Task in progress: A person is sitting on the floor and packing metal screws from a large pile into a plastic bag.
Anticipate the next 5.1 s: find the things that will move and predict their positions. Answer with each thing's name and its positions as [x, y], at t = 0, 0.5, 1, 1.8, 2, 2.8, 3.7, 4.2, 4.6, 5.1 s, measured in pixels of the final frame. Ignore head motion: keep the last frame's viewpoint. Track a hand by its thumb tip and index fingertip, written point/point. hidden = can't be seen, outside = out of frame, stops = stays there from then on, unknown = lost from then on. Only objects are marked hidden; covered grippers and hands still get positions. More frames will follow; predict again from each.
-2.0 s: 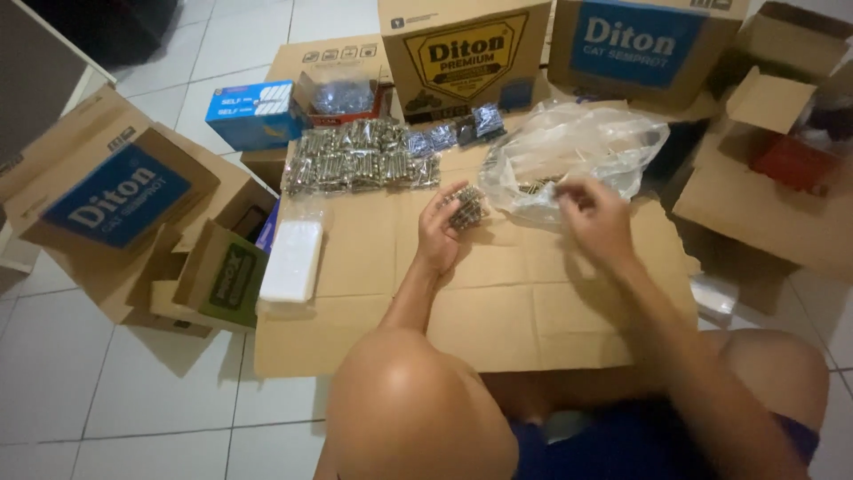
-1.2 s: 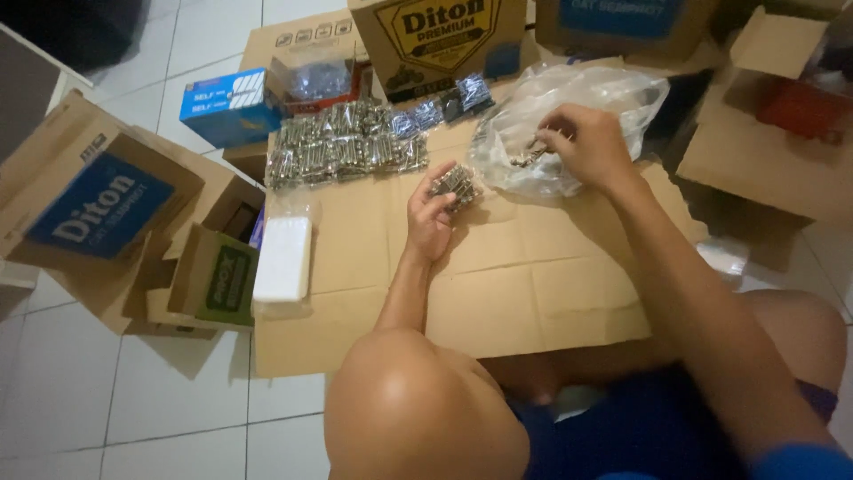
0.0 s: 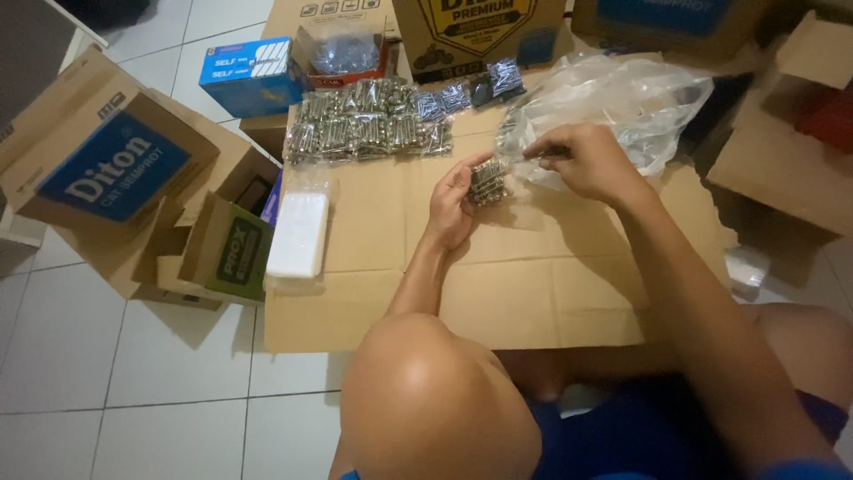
small clear bag of screws: [486, 183] [483, 182] [484, 184] [483, 178] [484, 178] [487, 183] [486, 182] [464, 173] [453, 167] [470, 169]
metal screw: [529, 159] [538, 166] [498, 170] hidden hidden hidden hidden hidden hidden hidden
metal screw: hidden hidden hidden hidden hidden hidden hidden hidden [574, 141] [557, 197]
left hand: [469, 165]/[487, 151] [461, 165]/[482, 148] [465, 167]/[484, 151] [472, 177]/[482, 143] [471, 180]/[481, 143] [475, 187]/[488, 145] [477, 176]/[484, 147] [437, 160]/[457, 144] [416, 159]/[446, 139] [443, 166]/[461, 140]
right hand: [543, 167]/[531, 156] [549, 150]/[548, 136] [509, 165]/[521, 154] [504, 168]/[510, 165] [504, 168]/[506, 157] [516, 172]/[506, 172] [589, 106]/[579, 113] [586, 140]/[582, 136] [582, 138]/[586, 129] [563, 191]/[568, 181]

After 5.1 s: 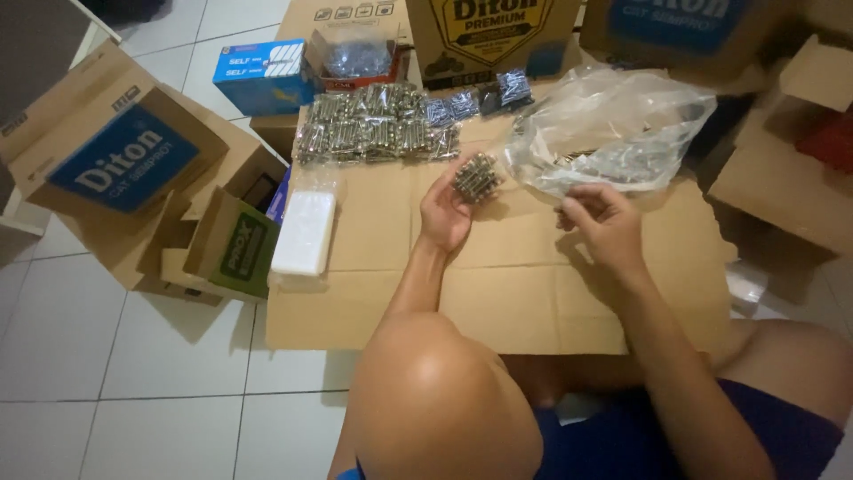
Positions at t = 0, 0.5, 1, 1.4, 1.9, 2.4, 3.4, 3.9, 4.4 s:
small clear bag of screws: [476, 177] [485, 192] [488, 194] [493, 196] [492, 201] [491, 198] [502, 204] stops
metal screw: [561, 208] [558, 174] [521, 199] [510, 184] [501, 191] [498, 193] hidden hidden hidden
left hand: [449, 172]/[468, 148] [490, 207]/[490, 163] [496, 208]/[494, 164] [498, 212]/[499, 167] [495, 204]/[499, 169] [501, 209]/[499, 167] [485, 197]/[501, 165] [502, 216]/[500, 164] [501, 217]/[502, 169]
right hand: [567, 202]/[572, 192] [569, 172]/[587, 153] [541, 204]/[546, 195] [530, 189]/[541, 182] [519, 194]/[523, 184] [517, 197]/[521, 190] [520, 208]/[522, 198] stops

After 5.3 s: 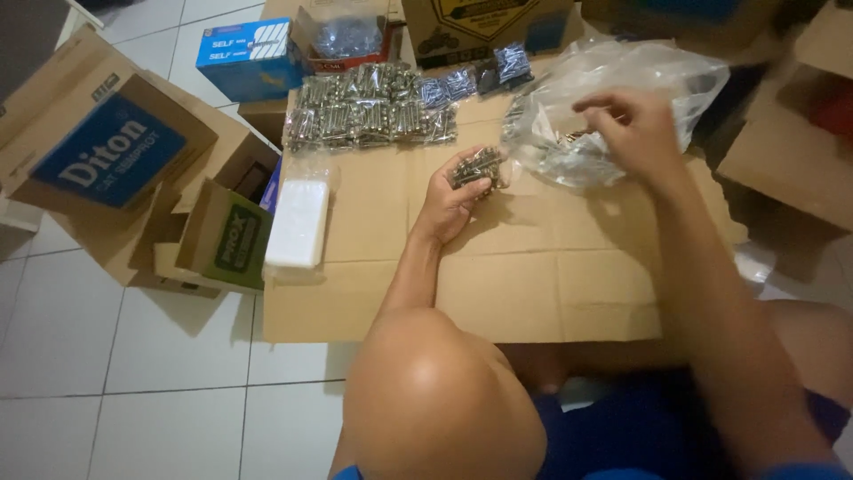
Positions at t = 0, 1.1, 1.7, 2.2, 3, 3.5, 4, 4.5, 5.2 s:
metal screw: hidden hidden [574, 106] [503, 159] [494, 155] [489, 156] hidden hidden hidden
left hand: [487, 187]/[484, 147] [459, 160]/[474, 141] [467, 171]/[479, 139] [484, 188]/[486, 143] [483, 182]/[481, 139] [493, 185]/[483, 139] [495, 183]/[484, 146] [498, 182]/[486, 145] [468, 171]/[464, 137]
right hand: [593, 116]/[577, 107] [592, 133]/[604, 127] [586, 111]/[589, 100] [523, 157]/[528, 142] [506, 148]/[524, 139] [505, 146]/[521, 144] [505, 148]/[516, 150] [503, 168]/[507, 151] [493, 162]/[495, 150]

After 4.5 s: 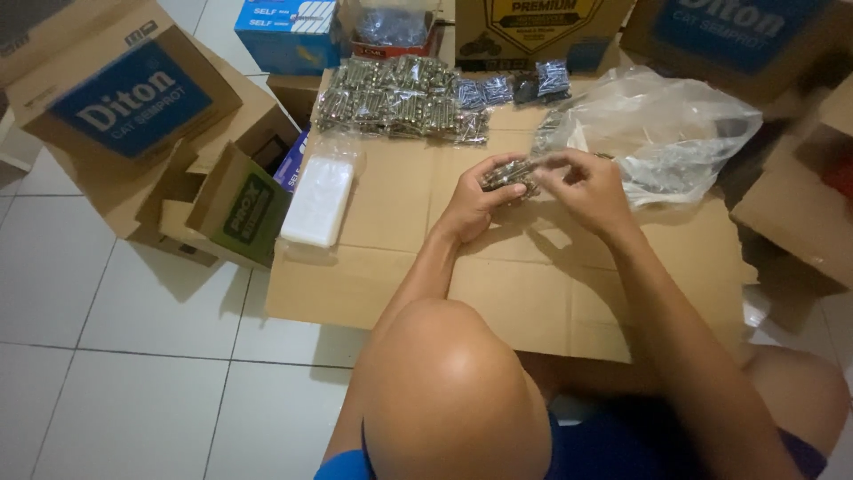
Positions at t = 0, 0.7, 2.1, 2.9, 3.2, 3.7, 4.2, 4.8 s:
small clear bag of screws: [512, 179] [497, 176] [496, 172] [494, 176] [493, 175] [493, 174] [510, 185] [508, 185]
left hand: [530, 191]/[522, 154] [501, 177]/[501, 144] [506, 187]/[502, 144] [511, 191]/[505, 152] [513, 188]/[505, 149] [511, 190]/[503, 149] [528, 201]/[515, 157] [524, 197]/[509, 157]
right hand: [537, 178]/[542, 163] [528, 171]/[532, 160] [515, 197]/[509, 161] [518, 181]/[513, 150] [514, 184]/[513, 161] [516, 180]/[515, 169] [529, 176]/[528, 179] [527, 197]/[529, 179]

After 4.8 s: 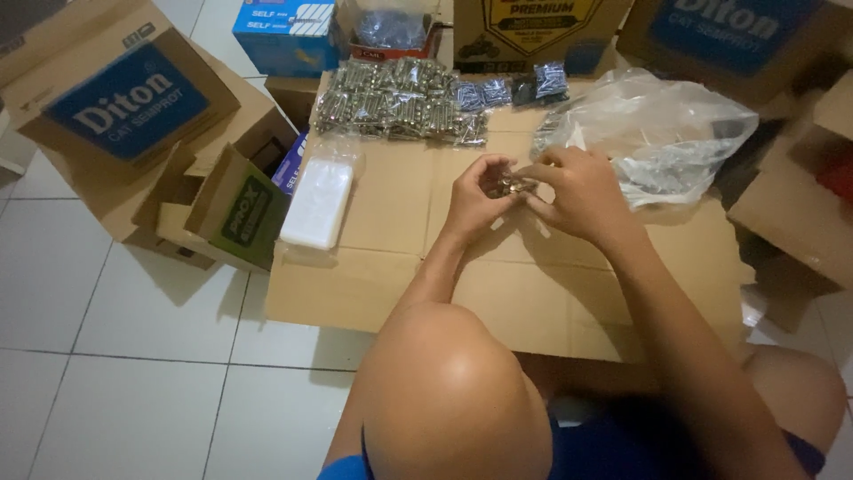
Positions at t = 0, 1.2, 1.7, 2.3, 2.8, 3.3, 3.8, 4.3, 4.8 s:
small clear bag of screws: [508, 187] [522, 194] [529, 199] [535, 216] [525, 214] [527, 219] [453, 150] [358, 60] [360, 77]
left hand: [524, 199]/[509, 159] [524, 181]/[511, 171] [524, 190]/[512, 172] [517, 204]/[506, 175] [517, 204]/[519, 191] [540, 237]/[533, 219] [468, 157]/[445, 146] [360, 53]/[354, 67] [356, 109]/[330, 96]
right hand: [528, 198]/[529, 181] [525, 178]/[532, 175] [540, 182]/[541, 175] [547, 192]/[554, 165] [532, 223]/[537, 205] [537, 223]/[542, 214] [545, 215]/[545, 212] stops

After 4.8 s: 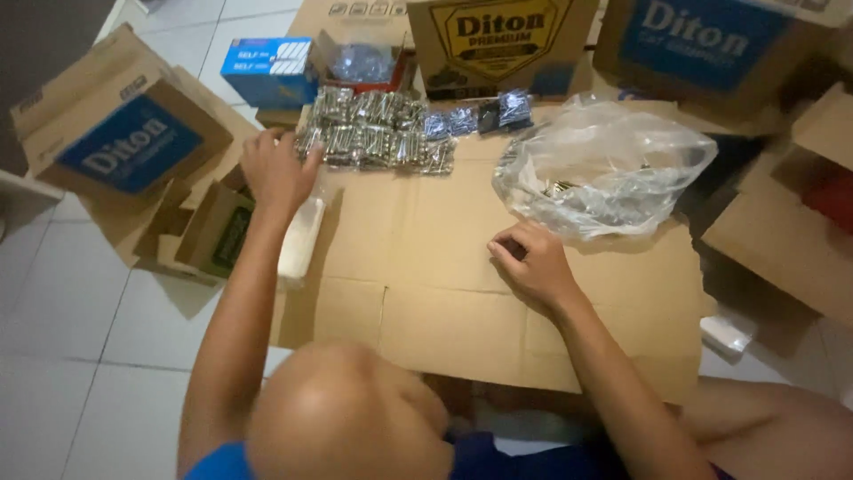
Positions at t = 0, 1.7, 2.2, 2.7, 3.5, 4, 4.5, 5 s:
small empty clear plastic bag: hidden hidden hidden hidden hidden [347, 423] [321, 413] [297, 383]
right hand: [493, 244]/[494, 245] [492, 256]/[499, 235] [492, 259]/[493, 234] [483, 247]/[484, 226] [495, 303]/[487, 249] [480, 309]/[487, 265] [485, 302]/[487, 268] [494, 298]/[495, 267]

